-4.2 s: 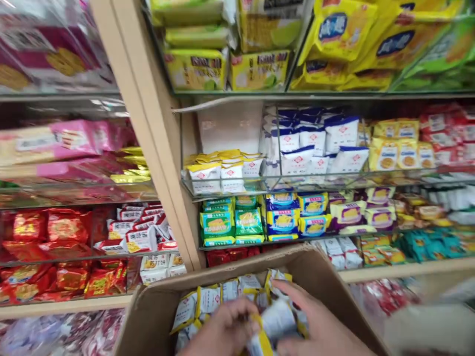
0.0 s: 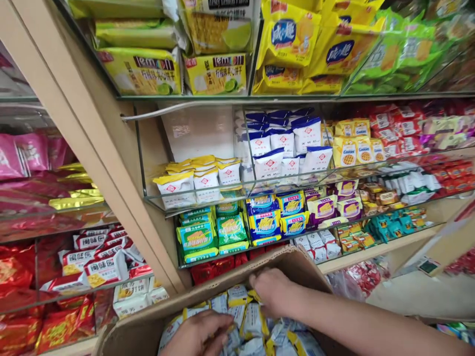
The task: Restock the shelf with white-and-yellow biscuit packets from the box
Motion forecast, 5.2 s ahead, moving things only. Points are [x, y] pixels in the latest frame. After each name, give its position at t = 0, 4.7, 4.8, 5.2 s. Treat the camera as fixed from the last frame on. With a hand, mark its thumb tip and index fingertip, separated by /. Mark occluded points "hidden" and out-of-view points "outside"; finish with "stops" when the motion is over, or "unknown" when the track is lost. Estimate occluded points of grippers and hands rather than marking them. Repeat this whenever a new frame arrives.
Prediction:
white-and-yellow biscuit packet: hidden [255, 341] [255, 333] [248, 318]
right hand: [266, 314]/[253, 289] outside/[263, 352] [257, 338]/[254, 328] [255, 297]/[261, 302]

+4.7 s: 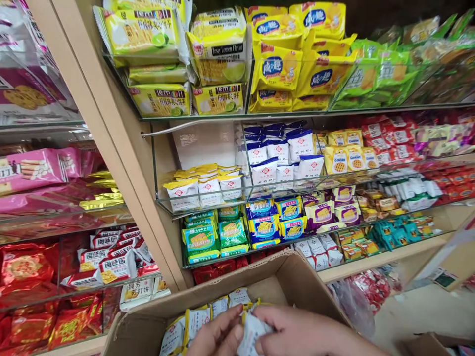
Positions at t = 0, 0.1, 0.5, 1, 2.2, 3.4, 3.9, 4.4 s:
white-and-yellow biscuit packet: [253, 333] [252, 323] [246, 310] [251, 250] [204, 181] [210, 178] hidden hidden
right hand: [263, 351]/[260, 343] [254, 329]/[252, 320] [253, 291]/[260, 298] [259, 258]/[250, 246] [213, 191]/[203, 181] unknown

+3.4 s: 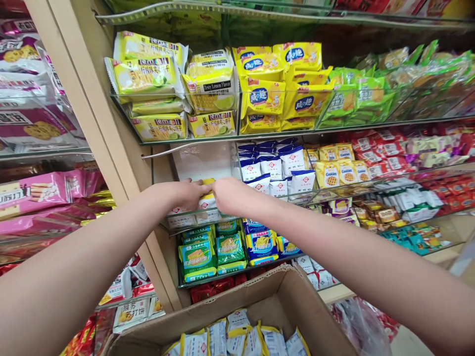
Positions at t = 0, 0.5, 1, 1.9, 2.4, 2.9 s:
white-and-yellow biscuit packet: hidden hidden hidden [234, 316] [230, 328] [216, 257]

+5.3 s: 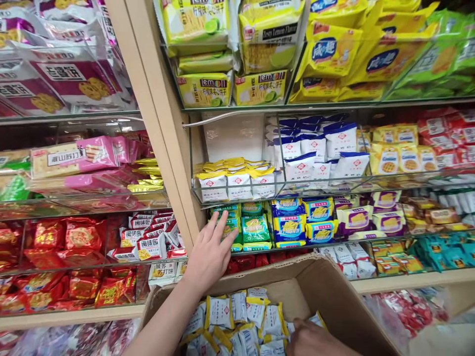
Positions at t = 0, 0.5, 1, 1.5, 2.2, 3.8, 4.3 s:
white-and-yellow biscuit packet: hidden [242, 239] [244, 246] [241, 238] [237, 245] hidden [263, 169]
left hand: [229, 243]/[240, 230] [234, 232]/[239, 227] [233, 230]/[240, 235] [226, 233]/[234, 231] [239, 244]/[225, 226] unknown
right hand: outside [248, 227]/[251, 232] [254, 223]/[255, 237] [248, 243]/[243, 234] [245, 243]/[247, 239] [246, 247]/[248, 256] [245, 254]/[247, 259]

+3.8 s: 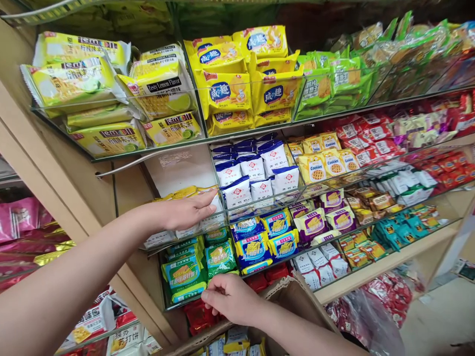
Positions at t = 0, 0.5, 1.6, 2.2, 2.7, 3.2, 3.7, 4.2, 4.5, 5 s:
white-and-yellow biscuit packet: hidden hidden hidden hidden outside [215, 346] outside [214, 331] [190, 203] [190, 209]
right hand: [204, 296]/[208, 306] [203, 306]/[207, 311] outside unknown

